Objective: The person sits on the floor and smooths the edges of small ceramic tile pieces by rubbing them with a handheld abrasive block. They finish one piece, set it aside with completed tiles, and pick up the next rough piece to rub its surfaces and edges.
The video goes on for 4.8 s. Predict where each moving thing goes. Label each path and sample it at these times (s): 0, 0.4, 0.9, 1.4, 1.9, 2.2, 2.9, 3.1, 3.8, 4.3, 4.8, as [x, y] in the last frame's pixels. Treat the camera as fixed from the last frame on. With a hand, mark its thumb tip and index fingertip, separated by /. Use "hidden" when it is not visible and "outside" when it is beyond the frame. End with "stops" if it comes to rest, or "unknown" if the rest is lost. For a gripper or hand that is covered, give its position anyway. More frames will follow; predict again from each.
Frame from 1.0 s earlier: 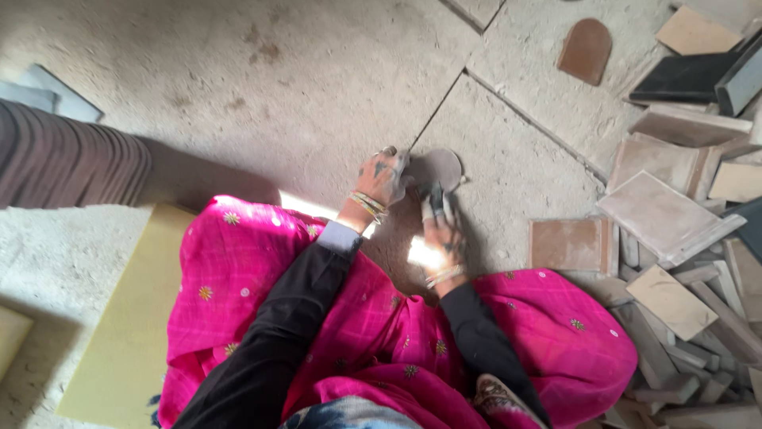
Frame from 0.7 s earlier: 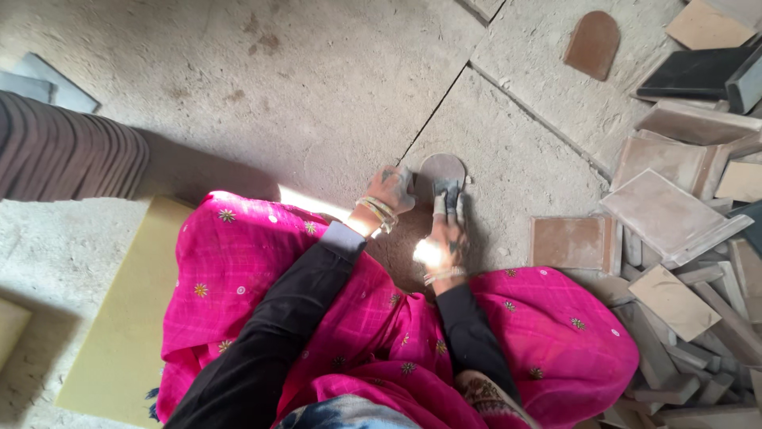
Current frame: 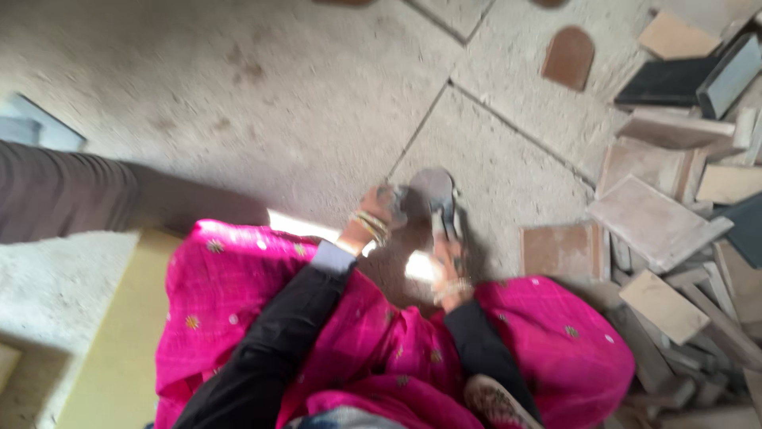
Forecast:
dark gray abrasive block: [443, 214] [443, 204] [426, 163] [427, 182] [425, 188] [433, 195] [432, 207] [446, 170] [422, 163] [428, 177] [440, 200]
left hand: [408, 208]/[406, 189] [408, 212]/[408, 190] [408, 214]/[398, 203] [404, 214]/[399, 209] [408, 215]/[399, 210] [409, 215]/[400, 206] [412, 215]/[401, 210] [410, 216]/[399, 211] [405, 209]/[400, 200] [409, 219]/[398, 212] [417, 216]/[404, 203]
right hand: [444, 224]/[441, 196] [443, 226]/[437, 199] [427, 209]/[424, 184] [421, 215]/[418, 191] [428, 211]/[426, 188] [433, 217]/[432, 189] [432, 224]/[431, 199] [439, 225]/[437, 200] [419, 207]/[416, 182] [425, 211]/[420, 187] [436, 222]/[438, 191]

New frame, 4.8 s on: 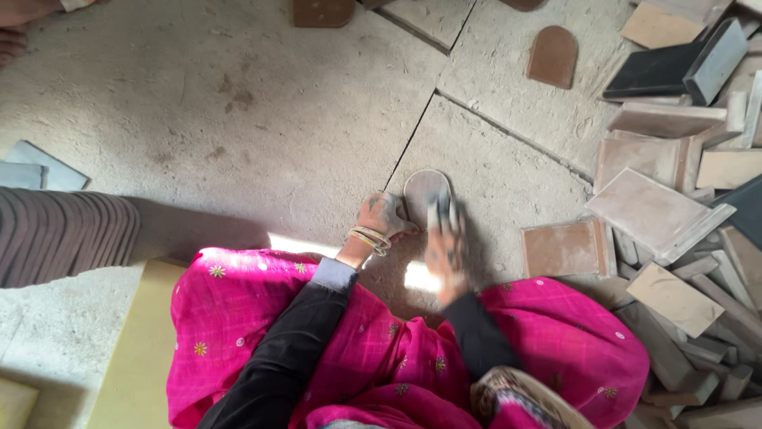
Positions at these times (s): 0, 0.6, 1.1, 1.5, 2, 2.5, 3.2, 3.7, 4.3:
dark gray abrasive block: [439, 207] [438, 178] [432, 222] [463, 236] [445, 228] [418, 190] [426, 185] [415, 178] [438, 196]
left hand: [417, 225]/[403, 213] [416, 230]/[400, 220] [412, 228]/[402, 219] [412, 194]/[453, 172] [386, 218]/[375, 203] [398, 228]/[389, 208] [398, 224]/[388, 214] [398, 223]/[391, 210] [403, 225]/[395, 213]
right hand: [437, 230]/[437, 198] [437, 223]/[432, 195] [432, 243]/[428, 220] [466, 264]/[467, 235] [453, 263]/[450, 231] [417, 227]/[415, 194] [422, 221]/[421, 211] [421, 217]/[420, 195] [434, 236]/[433, 209]

